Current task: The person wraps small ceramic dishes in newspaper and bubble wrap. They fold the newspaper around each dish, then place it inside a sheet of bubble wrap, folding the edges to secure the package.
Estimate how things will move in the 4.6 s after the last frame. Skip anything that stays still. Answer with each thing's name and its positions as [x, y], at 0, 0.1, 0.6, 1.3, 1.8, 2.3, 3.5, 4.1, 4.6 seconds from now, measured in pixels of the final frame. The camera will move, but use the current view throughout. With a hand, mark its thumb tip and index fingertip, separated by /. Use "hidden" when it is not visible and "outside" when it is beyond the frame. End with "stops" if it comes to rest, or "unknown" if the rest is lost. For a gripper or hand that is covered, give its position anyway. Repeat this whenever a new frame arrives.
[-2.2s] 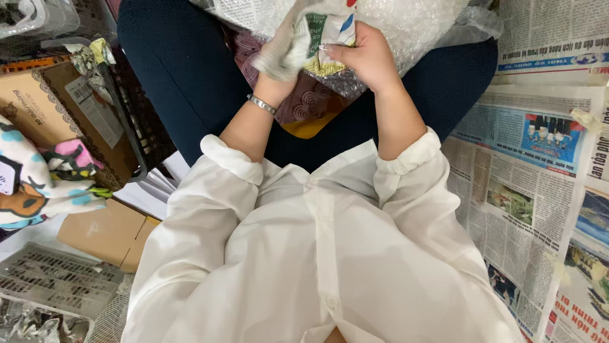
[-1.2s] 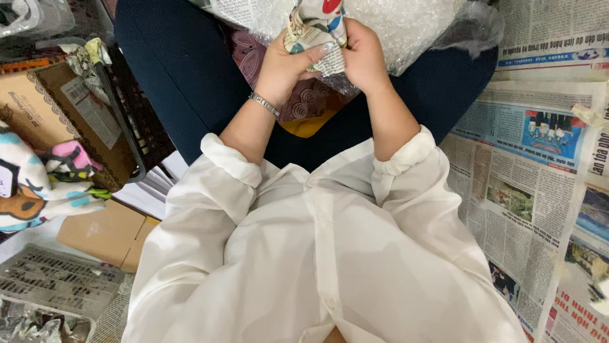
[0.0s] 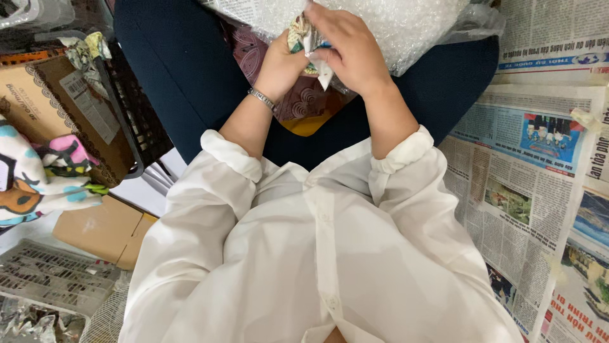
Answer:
small dish wrapped in yellowish newspaper: [310, 44] [317, 41] [317, 41] [320, 60] [321, 60] [323, 42] [352, 41] [340, 73] [336, 49]
left hand: [312, 51]/[315, 32] [314, 54]/[318, 31] [326, 63]/[322, 38] [314, 60]/[318, 53] [330, 78]/[329, 48] [330, 46]/[320, 39] [331, 53]/[332, 70] [354, 113]/[338, 33] [333, 63]/[336, 46]
right hand: [315, 54]/[312, 9] [322, 46]/outside [329, 47]/[326, 13] [322, 69]/[307, 42] [326, 39]/[320, 29] [344, 24]/[343, 15] [396, 17]/[373, 42] [350, 28]/[331, 29] [377, 16]/[351, 23]

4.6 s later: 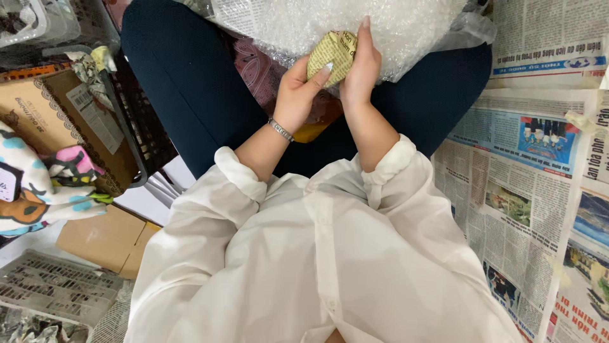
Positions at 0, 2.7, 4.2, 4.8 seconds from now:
small dish wrapped in yellowish newspaper: [331, 57] hidden outside outside
left hand: [328, 70]/[331, 54] outside outside outside
right hand: [369, 25]/[344, 32] [322, 28]/[325, 14] outside outside

